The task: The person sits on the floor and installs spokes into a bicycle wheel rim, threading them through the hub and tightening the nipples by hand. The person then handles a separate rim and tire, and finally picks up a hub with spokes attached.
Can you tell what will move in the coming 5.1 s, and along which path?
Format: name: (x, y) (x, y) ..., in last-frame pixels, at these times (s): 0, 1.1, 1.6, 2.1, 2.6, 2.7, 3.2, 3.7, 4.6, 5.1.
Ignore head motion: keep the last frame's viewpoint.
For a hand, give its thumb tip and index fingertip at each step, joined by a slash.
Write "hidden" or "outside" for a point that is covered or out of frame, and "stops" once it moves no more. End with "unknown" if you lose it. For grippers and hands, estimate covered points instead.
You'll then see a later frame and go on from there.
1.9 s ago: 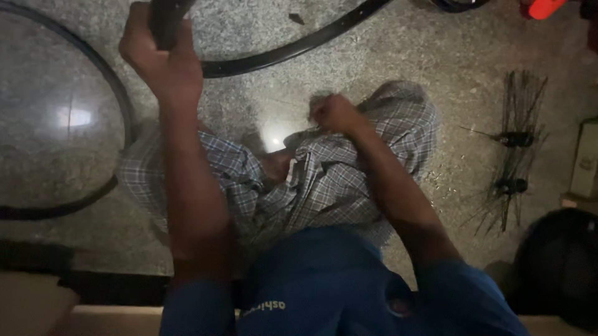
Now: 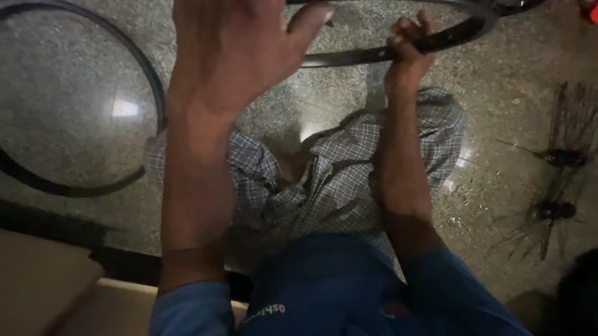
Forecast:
black bicycle wheel rim: (360, 23) (368, 40) (377, 34) (361, 26) (271, 29) (267, 26) (269, 28) (270, 30) (297, 29) (297, 29)
right hand: (399, 41)/(422, 14) (379, 45)/(380, 46) (370, 50)/(373, 51) (365, 48)/(361, 51) (337, 68)/(346, 68) (336, 67)/(348, 66) (335, 67)/(347, 58) (349, 62)/(351, 68) (356, 68)/(354, 68) (494, 139)/(502, 130)

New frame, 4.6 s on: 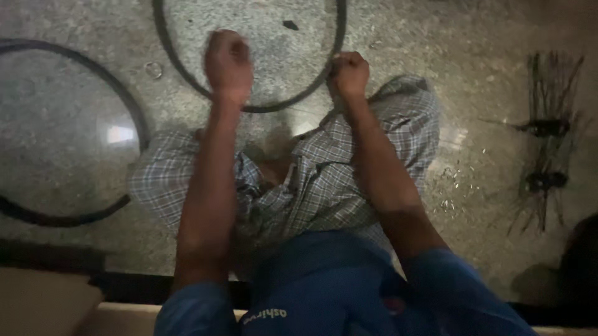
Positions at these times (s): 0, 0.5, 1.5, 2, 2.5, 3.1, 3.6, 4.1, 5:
black hub with spokes: (548, 128) (548, 128) hidden hidden (535, 146) outside (547, 108) (533, 123) (523, 127)
left hand: (242, 46)/(241, 43) (502, 102)/(504, 87) (508, 149)/(511, 138) (482, 139)/(481, 133) (478, 139)/(476, 134) (538, 141)/(569, 94) (585, 102)/(591, 82) (594, 99)/(551, 102) (569, 95)/(543, 102)
right hand: (341, 55)/(339, 56) (488, 106)/(496, 97) unknown

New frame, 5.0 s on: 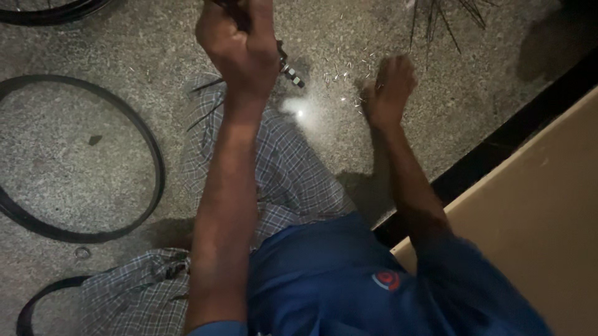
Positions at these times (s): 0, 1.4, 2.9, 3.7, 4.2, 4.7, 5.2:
black hub with spokes: (269, 51) (245, 49) (15, 176) (58, 198) (112, 181) (106, 164) (219, 112)
pile of small silver spoke nipples: (360, 82) hidden (164, 25) stops
left hand: outside/(255, 12) outside/(229, 29) outside outside outside/(11, 185) (20, 213)/(27, 210) (102, 151)/(103, 152)
right hand: (364, 82)/(395, 56) (323, 54)/(349, 16) (226, 70)/(224, 72) outside (115, 122)/(134, 168) (159, 150)/(142, 131) (263, 92)/(238, 75)

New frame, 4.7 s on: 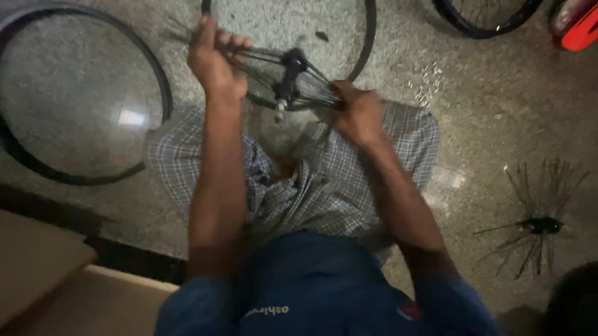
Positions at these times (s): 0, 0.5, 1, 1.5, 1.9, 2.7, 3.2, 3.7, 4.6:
black bicycle wheel rim: (288, 28) (288, 28) (285, 31) (308, 35) (373, 49) (287, 37) (273, 28) (286, 32) (286, 32)
black hub with spokes: (291, 77) (375, 142) (411, 168) (416, 170) (419, 168) (414, 165) (415, 166) (433, 132) (366, 43)
left hand: (207, 24)/(213, 28) (260, 54)/(257, 54) (217, 58)/(204, 57) (215, 22)/(211, 37) (253, 39)/(246, 52) (204, 33)/(203, 43) (207, 50)/(199, 56) (401, 172)/(394, 94) (312, 81)/(309, 54)
right hand: (322, 113)/(330, 92) (417, 168)/(420, 145) (439, 209)/(451, 184) (445, 209)/(454, 185) (449, 208)/(457, 182) (449, 202)/(457, 175) (456, 201)/(461, 175) (517, 157)/(510, 136) (439, 79)/(438, 36)

